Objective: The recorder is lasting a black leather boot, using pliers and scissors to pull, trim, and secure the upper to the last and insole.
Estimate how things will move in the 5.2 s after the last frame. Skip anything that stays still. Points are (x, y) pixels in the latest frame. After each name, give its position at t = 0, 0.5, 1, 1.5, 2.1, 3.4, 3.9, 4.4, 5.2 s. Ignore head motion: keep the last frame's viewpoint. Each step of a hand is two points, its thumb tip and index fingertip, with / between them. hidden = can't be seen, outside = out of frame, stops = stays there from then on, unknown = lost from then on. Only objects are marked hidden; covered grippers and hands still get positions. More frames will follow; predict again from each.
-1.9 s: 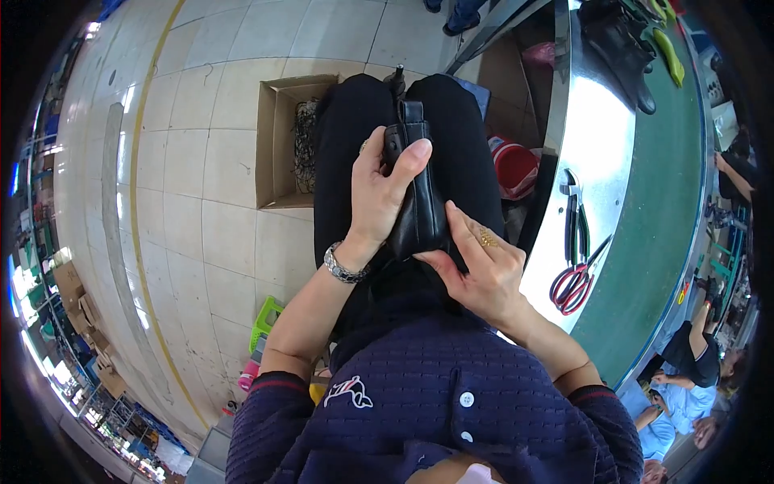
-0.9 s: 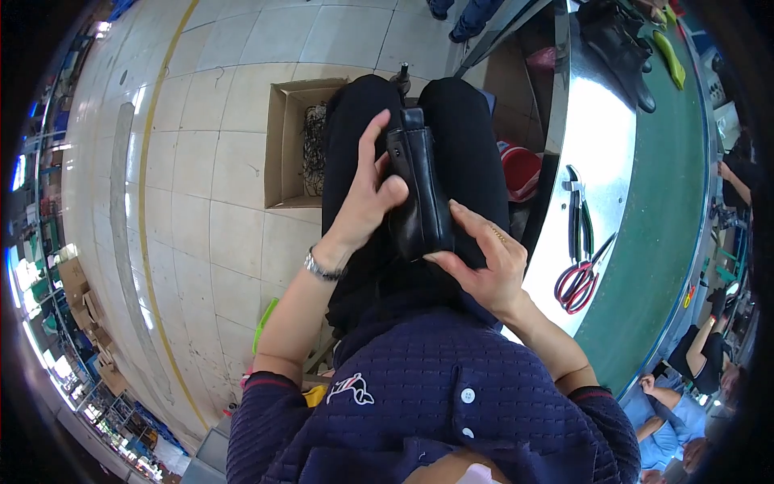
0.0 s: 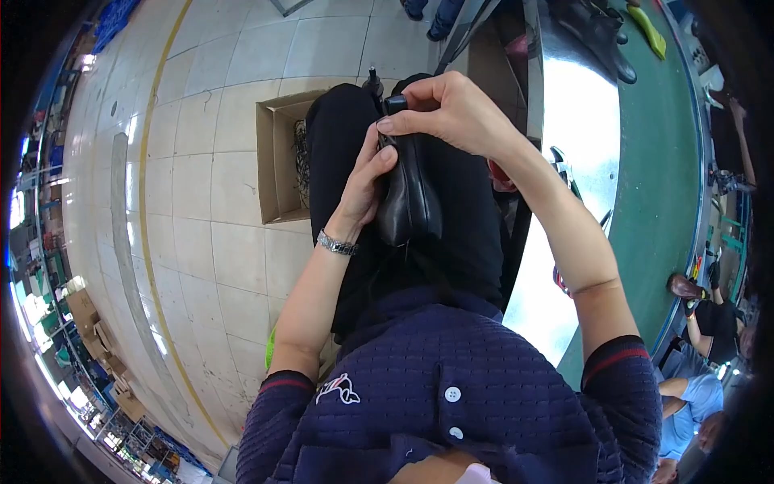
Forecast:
black leather boot on a last: (408, 181) (402, 190) (395, 197) (403, 159) (379, 139) (357, 138) (451, 142) (560, 96) (599, 102)
left hand: (388, 149)/(397, 120) (408, 232)/(372, 163) (402, 261)/(372, 169) (414, 209)/(392, 146) (377, 104)/(373, 107) (347, 185)/(350, 161) (399, 209)/(407, 156) (501, 50)/(504, 35) (602, 18)/(599, 9)
right hand: (386, 125)/(403, 126) (373, 137)/(385, 144) (376, 132)/(396, 149) (404, 46)/(405, 74) (404, 63)/(403, 65) (568, 282)/(582, 281) (544, 177)/(514, 141) (580, 119)/(598, 85) (600, 111)/(614, 84)

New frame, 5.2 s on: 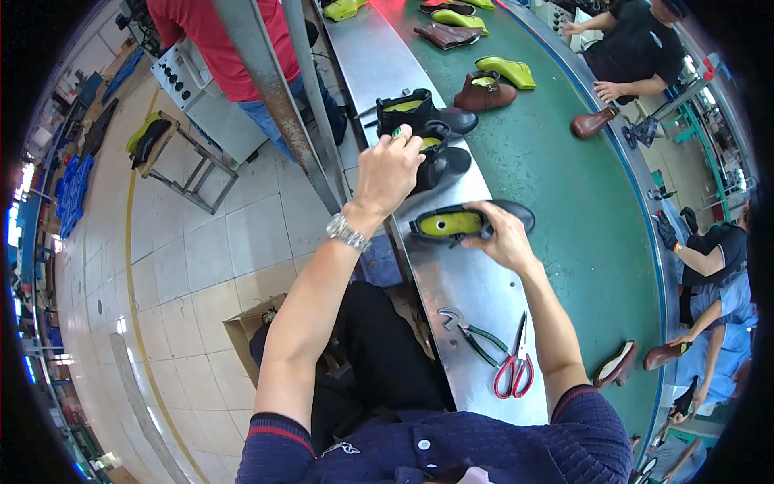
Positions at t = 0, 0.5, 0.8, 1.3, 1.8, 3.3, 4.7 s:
black leather boot on a last: (469, 223) (434, 157) stops
black leather boot on a last: (435, 160) (304, 315) (366, 325) (346, 284) (308, 359) (314, 379) (308, 380)
green-handled lasting pliers: (472, 334) (472, 334) (472, 334) (472, 334) (472, 334) (284, 359) (267, 357)
left hand: (421, 159)/(412, 153) (283, 245)/(257, 263) (335, 257)/(304, 265) (346, 394)/(288, 298) (341, 409)/(273, 359) (271, 340)/(270, 322) (268, 351)/(253, 325)
right hand: (467, 244)/(469, 205) (434, 171)/(441, 119) (354, 338)/(375, 257) (350, 350)/(361, 284) (367, 395)/(344, 349) (309, 376)/(295, 327) (303, 356)/(258, 328)

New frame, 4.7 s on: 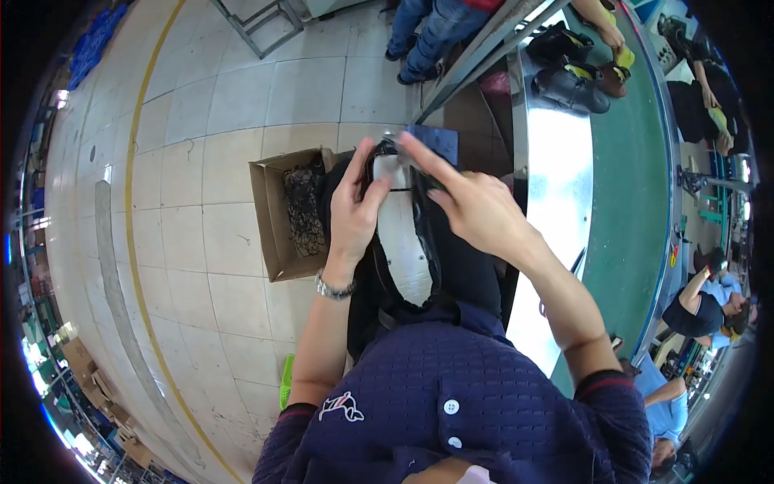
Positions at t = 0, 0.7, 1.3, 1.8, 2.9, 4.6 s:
black leather boot on a last: (403, 230) (407, 227) (403, 227) (412, 230) (446, 147) (436, 146)
green-handled lasting pliers: (414, 175) (546, 217) (546, 217) (546, 217) (551, 223) (497, 151)
red-handled scissors: hidden (564, 293) (457, 279) (551, 271) (573, 289) (573, 289)
left hand: (385, 176)/(369, 142) (366, 187)/(363, 180) (371, 189)/(368, 185) (365, 193)/(366, 192) (420, 147)/(428, 124) (449, 97)/(442, 99)
right hand: (443, 192)/(421, 135) (553, 305)/(564, 303) (469, 264)/(437, 297) (540, 262)/(538, 266) (548, 214)/(553, 204) (490, 143)/(477, 133)

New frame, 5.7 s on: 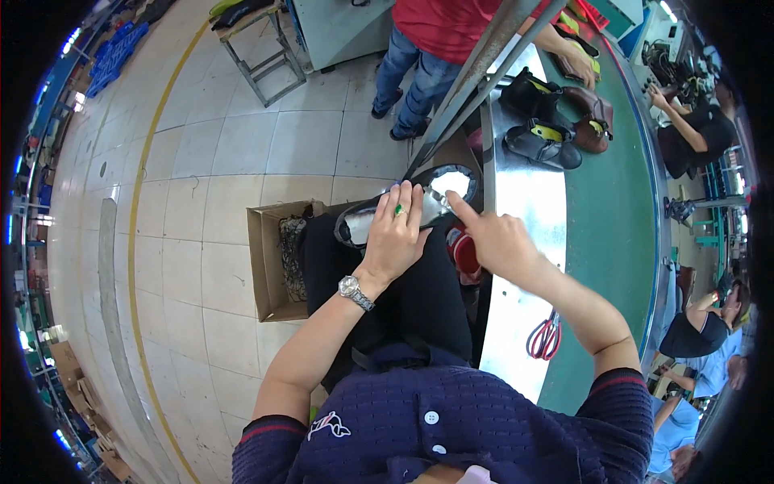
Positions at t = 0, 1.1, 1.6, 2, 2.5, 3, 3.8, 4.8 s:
black leather boot on a last: (409, 208) (408, 204) (407, 203) (400, 204) (405, 204) (401, 217) (369, 275) (370, 284)
green-handled lasting pliers: (453, 212) (449, 194) (446, 236) (440, 205) (414, 207) (454, 153) (373, 286) (350, 234)
left hand: (422, 232)/(416, 187) (424, 221)/(418, 192) (393, 208)/(389, 185) (386, 229)/(382, 195) (382, 236)/(374, 195) (377, 251)/(354, 194) (352, 298)/(345, 283) (361, 265)/(354, 243)
right hand: (477, 234)/(458, 192) (456, 205)/(449, 159) (439, 244)/(433, 205) (445, 229)/(435, 184) (424, 226)/(411, 177) (449, 184)/(447, 147) (397, 307)/(365, 273) (386, 241)/(331, 216)

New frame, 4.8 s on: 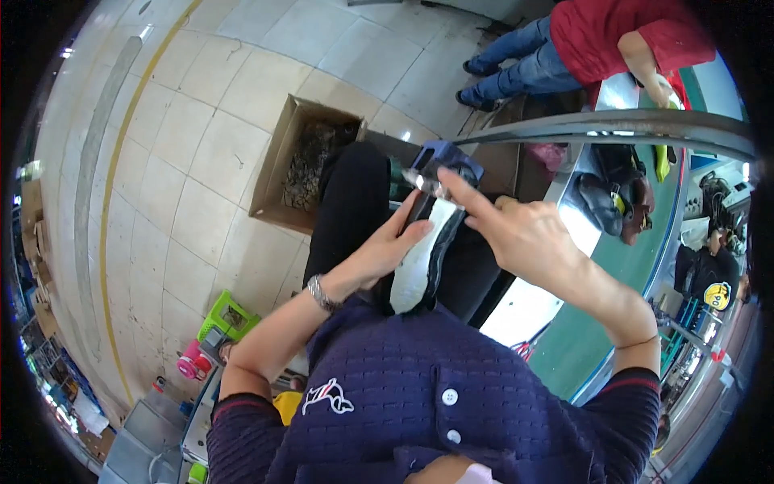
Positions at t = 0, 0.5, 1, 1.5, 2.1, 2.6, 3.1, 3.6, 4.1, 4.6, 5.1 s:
black leather boot on a last: (423, 248) (427, 245) (429, 242) (430, 241) (435, 238) (430, 240) (425, 231) (422, 224) (403, 226) (414, 247) (425, 294)
green-handled lasting pliers: (445, 196) (460, 196) (451, 215) (466, 259) (454, 249) (425, 246) (376, 304) (379, 295) (515, 271) (474, 326) (443, 329)
left hand: (430, 227)/(420, 196) (436, 218)/(429, 180) (435, 241)/(430, 187) (397, 228)/(421, 208) (416, 241)/(415, 204) (420, 275)/(413, 209) (406, 290)/(413, 270) (398, 289)/(403, 267) (411, 201)/(415, 202) (390, 303)/(411, 232) (452, 278)/(447, 256)
right hand: (481, 226)/(451, 174) (476, 217)/(468, 165) (461, 244)/(449, 195) (489, 279)/(451, 247) (487, 285)/(444, 244) (441, 277)/(420, 233) (436, 309)/(391, 284) (431, 310)/(394, 277) (493, 280)/(508, 247) (465, 323)/(457, 308) (448, 316)/(433, 338)

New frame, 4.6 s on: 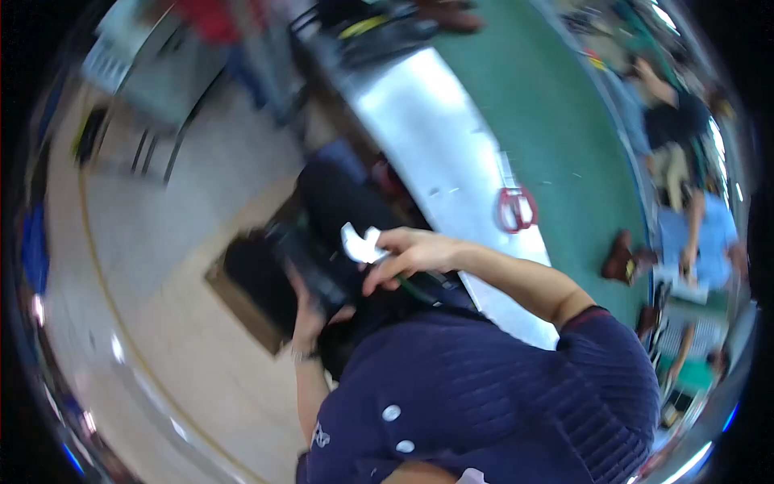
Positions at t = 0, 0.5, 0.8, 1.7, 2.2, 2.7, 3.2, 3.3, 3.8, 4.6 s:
black leather boot on a last: (312, 266) (331, 290) (331, 285) (329, 284) (349, 295) (336, 278) (336, 240) (338, 241) (352, 249) (464, 168)
green-handled lasting pliers: (385, 263) (389, 287) (395, 285) (390, 284) (401, 281) (460, 174) (456, 186) (456, 186) (456, 186) hidden
left hand: (351, 313)/(299, 262) (320, 263)/(315, 250) (312, 251)/(318, 252) (302, 251)/(317, 255) (288, 262)/(337, 247) (304, 252)/(362, 260) (435, 293)/(406, 287) (437, 295)/(411, 289) (444, 301)/(416, 299) (380, 226)/(384, 209)
right hand: (372, 272)/(364, 267) (360, 283)/(384, 304) (359, 287)/(400, 299) (351, 285)/(394, 302) (383, 293)/(417, 292) (449, 179)/(448, 157) (342, 229)/(312, 180) (339, 235)/(313, 186) (354, 224)/(338, 198) (519, 148)/(501, 147)

